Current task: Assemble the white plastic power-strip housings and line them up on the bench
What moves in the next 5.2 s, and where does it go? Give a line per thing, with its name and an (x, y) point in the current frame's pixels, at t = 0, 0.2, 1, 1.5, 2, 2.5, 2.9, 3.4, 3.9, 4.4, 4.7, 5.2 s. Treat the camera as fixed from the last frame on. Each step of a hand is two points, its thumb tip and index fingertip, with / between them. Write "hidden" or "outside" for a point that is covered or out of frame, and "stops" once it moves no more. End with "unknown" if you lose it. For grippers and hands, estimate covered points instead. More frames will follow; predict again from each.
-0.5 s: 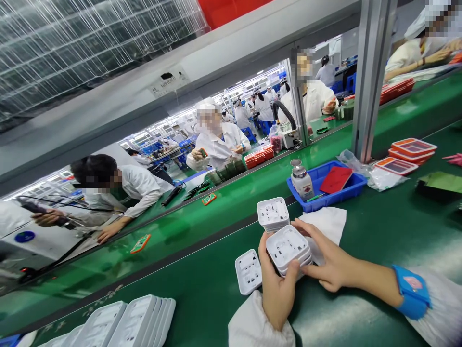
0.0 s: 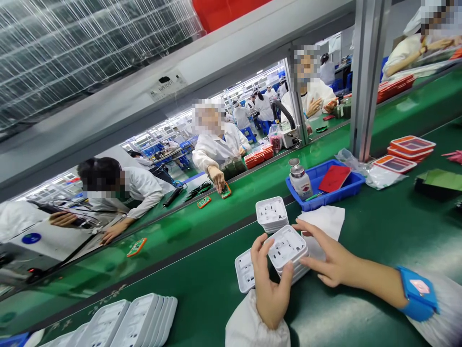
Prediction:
white plastic housing: (246, 271) (246, 271) (248, 266) (242, 268) (238, 262) (237, 263) (245, 267) (223, 271) (212, 282) stops
white plastic housing: (287, 247) (285, 247) (285, 247) (285, 247) (285, 247) (285, 247) (285, 247) (291, 248) (296, 309) (299, 310) (299, 307) (296, 299)
left hand: (286, 263)/(274, 241) (275, 265)/(262, 241) (260, 272)/(250, 246) (245, 276)/(238, 241) (218, 253)/(235, 242) (224, 255)/(230, 243) (250, 279)/(248, 246) (228, 278)/(231, 257) (254, 273)/(254, 250) (280, 285)/(283, 270) (276, 277)/(281, 273) (296, 309)/(290, 285)
right hand: (304, 259)/(296, 222) (304, 263)/(292, 228) (307, 252)/(300, 248) (309, 250)/(301, 240) (309, 250)/(298, 237) (308, 252)/(298, 242) (310, 248)/(303, 250) (318, 250)/(313, 255) (327, 315)/(319, 311) (319, 298)/(311, 301) (318, 294)/(309, 295) (313, 285)/(308, 286)

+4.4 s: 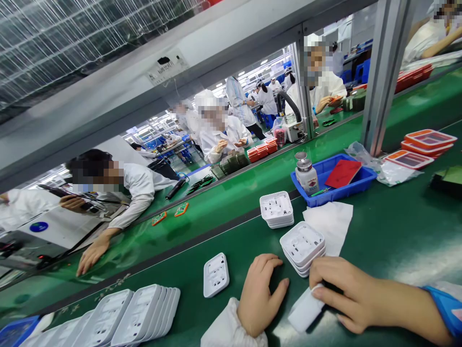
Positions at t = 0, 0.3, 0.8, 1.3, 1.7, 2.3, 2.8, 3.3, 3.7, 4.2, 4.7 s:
white plastic housing: (307, 308) (306, 305) (303, 297) (303, 294) (303, 295) (300, 286) (295, 279) stops
left hand: (284, 280)/(287, 266) (281, 273)/(285, 269) (303, 307)/(296, 281) (310, 319)/(300, 285) (313, 324)/(300, 285) (299, 294)/(294, 285) (288, 280)/(287, 282) (289, 281)/(288, 284) (289, 280)/(288, 282) (290, 281)/(289, 286) (287, 284)/(287, 296)
right hand: (327, 297)/(318, 299) (326, 292)/(316, 293) (320, 283)/(315, 284) (323, 288)/(316, 286) (320, 285)/(315, 284) (316, 281)/(312, 283) (314, 294)/(296, 269) (314, 291)/(298, 272) (314, 289)/(297, 271) (319, 278)/(301, 262) (319, 282)/(305, 235)

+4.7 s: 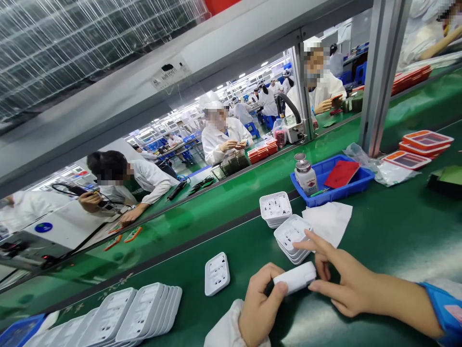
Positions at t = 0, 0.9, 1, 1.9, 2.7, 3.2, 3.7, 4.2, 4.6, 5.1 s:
white plastic housing: (295, 279) (300, 285) (302, 285) (301, 295) (218, 266) (212, 267) (214, 267) (216, 263) (217, 262) (219, 265)
left hand: (286, 283)/(286, 295) (300, 292)/(288, 297) (301, 291)/(289, 298) (292, 281)/(281, 293) (233, 262)/(225, 276) (228, 268)/(223, 274) (227, 265)/(222, 265) (226, 269)/(221, 268) (228, 266)/(222, 273) (229, 270)/(223, 277)
right hand: (317, 281)/(304, 235) (314, 286)/(310, 280) (314, 285)/(304, 273) (313, 289)/(298, 271) (315, 295)/(305, 285) (315, 295)/(307, 286) (316, 295)/(307, 288) (316, 295)/(308, 288) (317, 275)/(312, 277) (316, 249)/(308, 241)

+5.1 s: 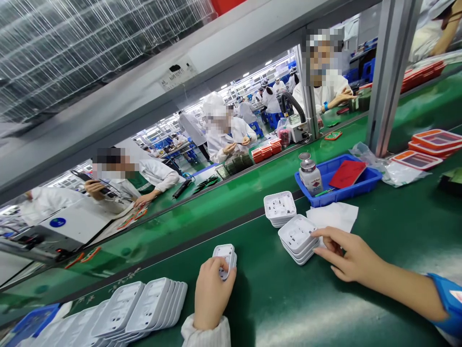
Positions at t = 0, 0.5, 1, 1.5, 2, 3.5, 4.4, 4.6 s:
white plastic housing: (297, 232) (298, 232) (300, 232) (299, 266) (298, 288) (298, 282) stops
left hand: (232, 266)/(227, 274) (232, 270)/(227, 277) (237, 266)/(228, 277) (264, 271)/(249, 248) (307, 302)/(300, 294) (302, 296)/(298, 287) (301, 293)/(298, 283) (301, 293)/(298, 283)
right hand: (319, 248)/(311, 240) (317, 244)/(311, 240) (317, 243)/(319, 247) (329, 272)/(326, 276) (316, 294)/(313, 288) (315, 278)/(319, 283) (314, 276)/(314, 280) (316, 275)/(308, 268)

